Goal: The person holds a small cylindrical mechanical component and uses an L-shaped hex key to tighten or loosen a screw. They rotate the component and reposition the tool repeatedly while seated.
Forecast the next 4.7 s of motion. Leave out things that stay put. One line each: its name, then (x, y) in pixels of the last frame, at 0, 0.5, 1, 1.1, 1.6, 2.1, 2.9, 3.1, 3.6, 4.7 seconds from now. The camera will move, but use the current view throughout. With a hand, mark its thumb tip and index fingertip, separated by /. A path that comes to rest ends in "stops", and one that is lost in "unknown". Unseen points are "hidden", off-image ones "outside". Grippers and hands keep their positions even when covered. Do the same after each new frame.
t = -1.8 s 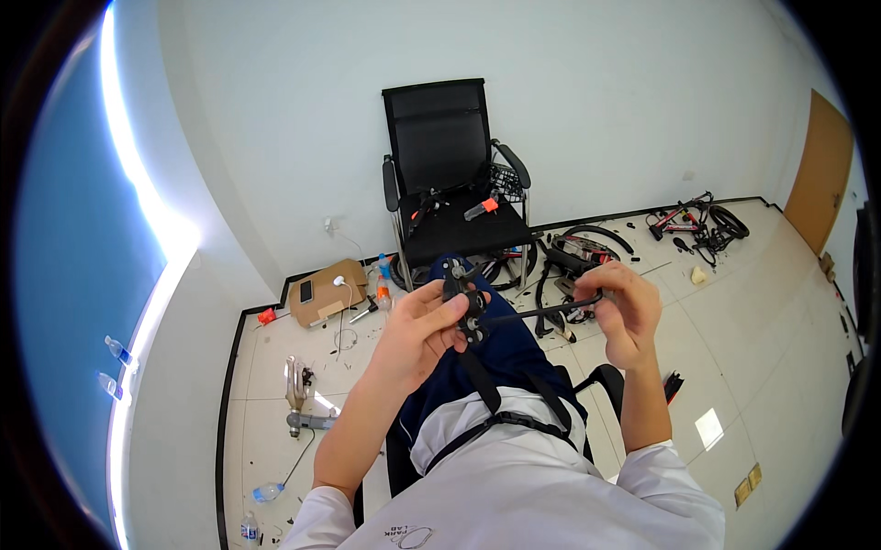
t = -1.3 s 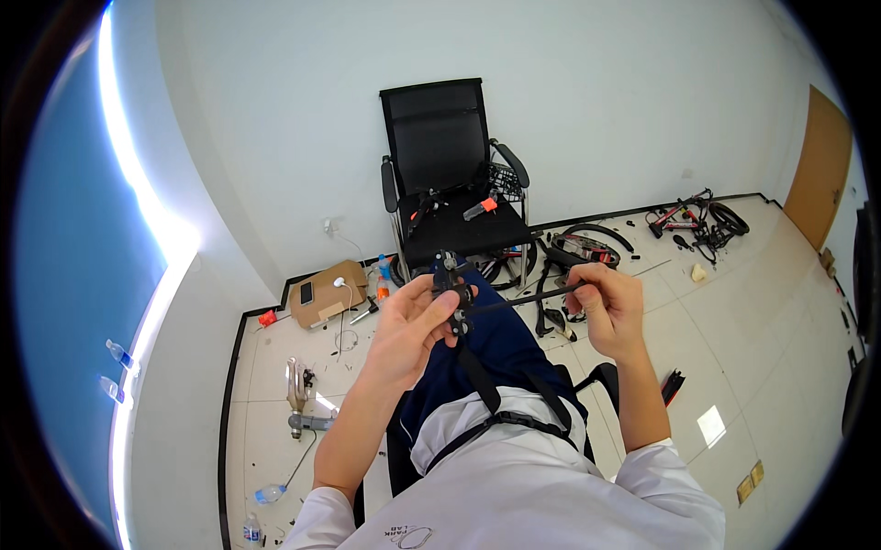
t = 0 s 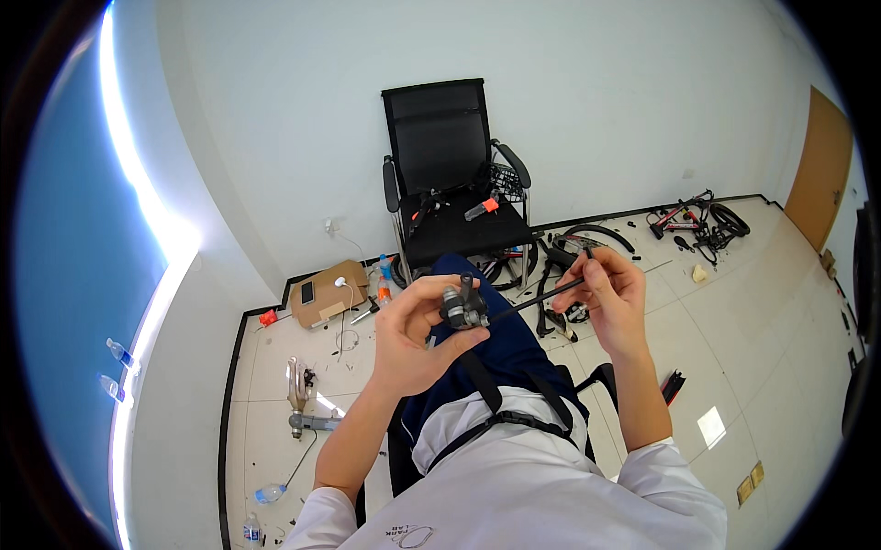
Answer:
black L-shaped hex key: (546, 296) (546, 302) (554, 310) (551, 318) (534, 301) (549, 312) (553, 349) (560, 336) (567, 324) (566, 338)
left hand: (482, 334)/(466, 284) (482, 338)/(470, 288) (483, 336)/(477, 303) (481, 330)/(478, 299) (462, 330)/(452, 289) (473, 327)/(469, 289) (475, 327)/(476, 294) (475, 330)/(477, 292) stops
right hand: (589, 262)/(572, 268) (593, 267)/(574, 270) (599, 272)/(584, 266) (595, 288)/(580, 283) (516, 306)/(512, 301) (508, 329)/(508, 327) (506, 349)/(502, 333) (510, 341)/(510, 316) (510, 331)/(516, 322) (513, 337)/(517, 328)

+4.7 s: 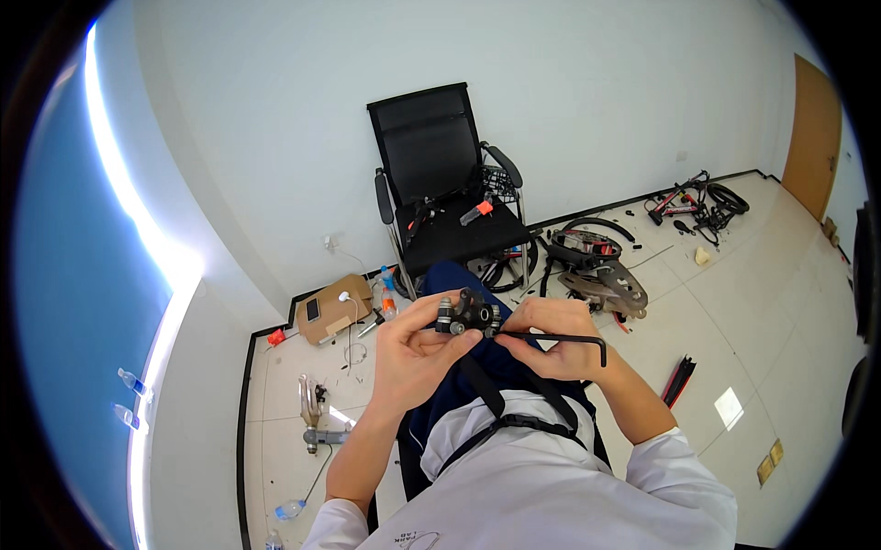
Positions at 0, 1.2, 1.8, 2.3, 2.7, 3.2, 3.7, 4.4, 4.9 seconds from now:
black bicycle brake caliper: (469, 315) (470, 314) (467, 311) (465, 310) (465, 309) (468, 310) (468, 309) (470, 298) (486, 291)
black L-shaped hex key: (557, 337) (556, 336) (556, 328) (551, 331) (554, 322) (551, 331) (551, 341) (561, 316) (562, 318)
left hand: (473, 336)/(469, 298) (475, 337)/(471, 299) (473, 334)/(468, 298) (471, 331)/(465, 294) (468, 329)/(459, 290) (465, 324)/(459, 292) (467, 323)/(463, 294) (486, 336)/(457, 280) (484, 328)/(473, 308)
right hand: (504, 340)/(508, 331) (505, 342)/(503, 329) (502, 335)/(504, 324) (504, 333)/(507, 322) (505, 332)/(509, 317) (507, 335)/(505, 326) (506, 338)/(505, 329) (507, 325)/(503, 322) (510, 321)/(504, 315)

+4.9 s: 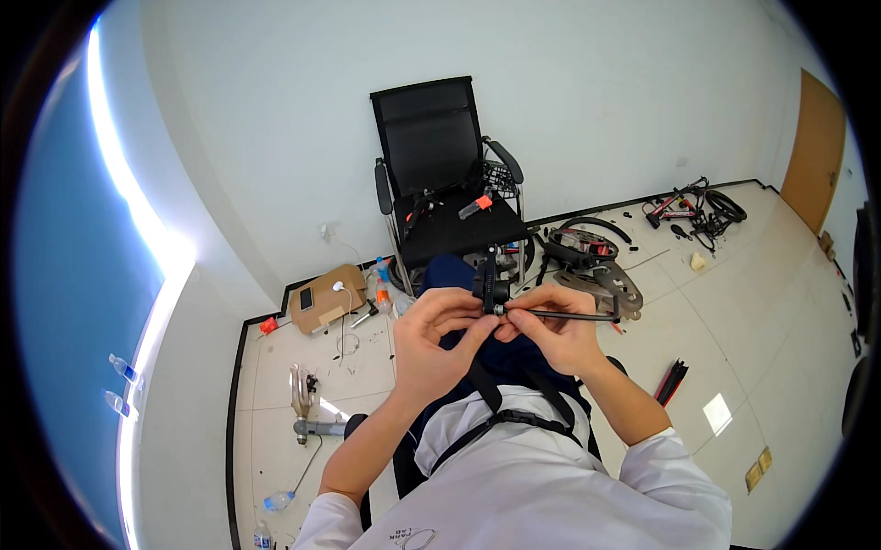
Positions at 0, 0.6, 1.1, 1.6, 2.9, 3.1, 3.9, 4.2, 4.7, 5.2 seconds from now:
black bicycle brake caliper: (490, 285) (485, 311) (482, 318) (480, 316) (476, 317) (477, 316) (475, 319) stops
black L-shaped hex key: (566, 315) (544, 356) (539, 363) (530, 358) (525, 349) (531, 346) (524, 339) (517, 350) (526, 344) (525, 345)
left hand: (487, 322)/(477, 301) (477, 314)/(481, 301) (479, 311)/(480, 303) (472, 306)/(473, 299) stops
right hand: (514, 316)/(508, 310) (498, 335)/(502, 317) (502, 337)/(500, 327) (494, 334)/(508, 329) (492, 330)/(497, 318) (493, 326)/(503, 320) (492, 327)/(494, 314) (490, 330)/(497, 318) (496, 332)/(490, 319) (492, 329)/(498, 321)

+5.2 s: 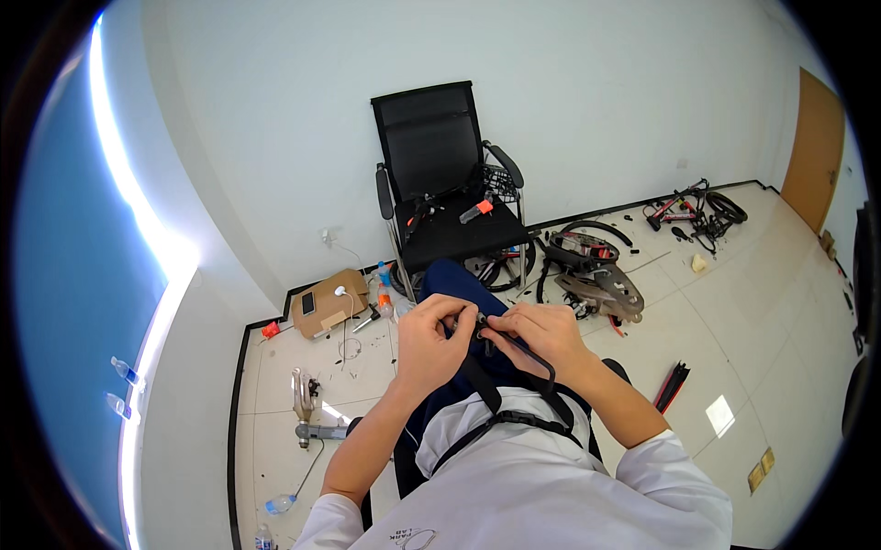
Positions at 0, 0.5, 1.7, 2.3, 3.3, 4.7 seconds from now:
black L-shaped hex key: (524, 349) (522, 359) (506, 373) (522, 369) (513, 370) (524, 369)
right hand: (491, 333)/(498, 325) (487, 337)/(488, 324) (489, 347)/(481, 335) (493, 340)/(501, 332) (491, 357)/(484, 336) (498, 341)/(505, 338)

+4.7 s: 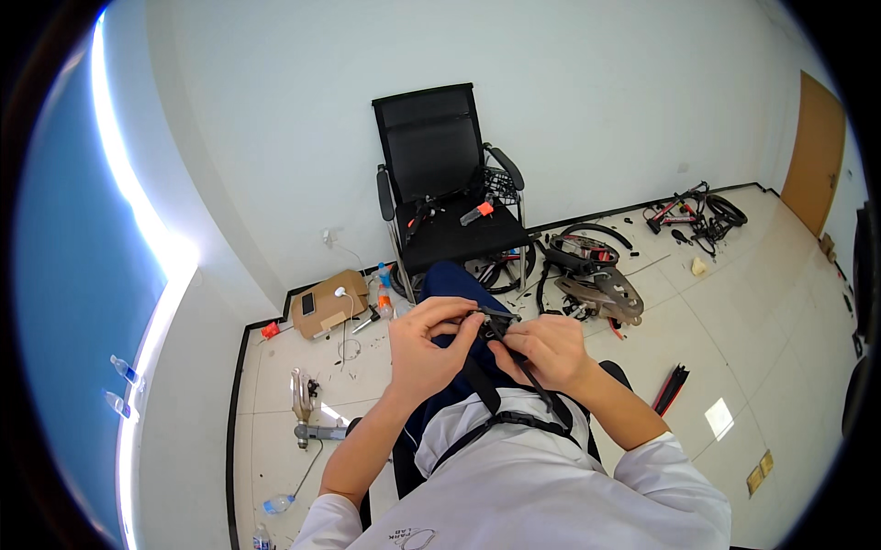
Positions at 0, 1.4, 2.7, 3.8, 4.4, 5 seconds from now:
black bicycle brake caliper: (491, 323) (492, 325) (481, 323) hidden (491, 360) (458, 348)
black L-shaped hex key: (524, 370) (525, 372) (511, 372) (501, 429) (525, 395) (495, 371)
left hand: (474, 319)/(474, 306) (479, 318)/(476, 307) (468, 312)/(466, 300) (516, 365)/(512, 365) (516, 343)/(515, 350) (463, 307)/(461, 310)
right hand: (498, 342)/(505, 338) (495, 339)/(518, 347) (487, 354)/(493, 344) (486, 450)/(523, 425) (493, 410)/(528, 397) (476, 384)/(488, 360)

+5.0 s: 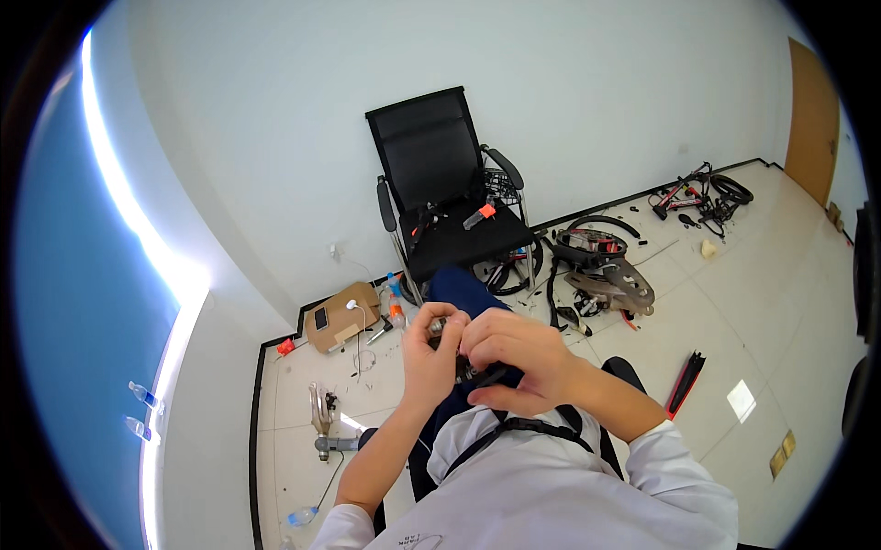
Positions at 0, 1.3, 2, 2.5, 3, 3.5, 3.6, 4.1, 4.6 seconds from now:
black bicycle brake caliper: (457, 355) (425, 329) (432, 321) (413, 321) (435, 332) (476, 352) (477, 348) (471, 342) (474, 336)
black L-shaped hex key: (487, 378) (485, 321) (491, 318) (485, 328) (513, 338) (532, 325) (526, 329) (529, 343) (533, 345)
left hand: (459, 314)/(458, 317) (438, 307)/(424, 305) (449, 304)/(432, 303) (430, 299)/(418, 300) (450, 309)/(443, 309) (471, 321)/(478, 312) (474, 321)/(481, 317) (477, 317)/(481, 321) (476, 316)/(479, 307)
right hand: (469, 391)/(479, 368) (504, 301)/(533, 336) (494, 320)/(527, 336) (504, 323)/(525, 334) (476, 348)/(477, 329) (493, 335)/(491, 324) stops

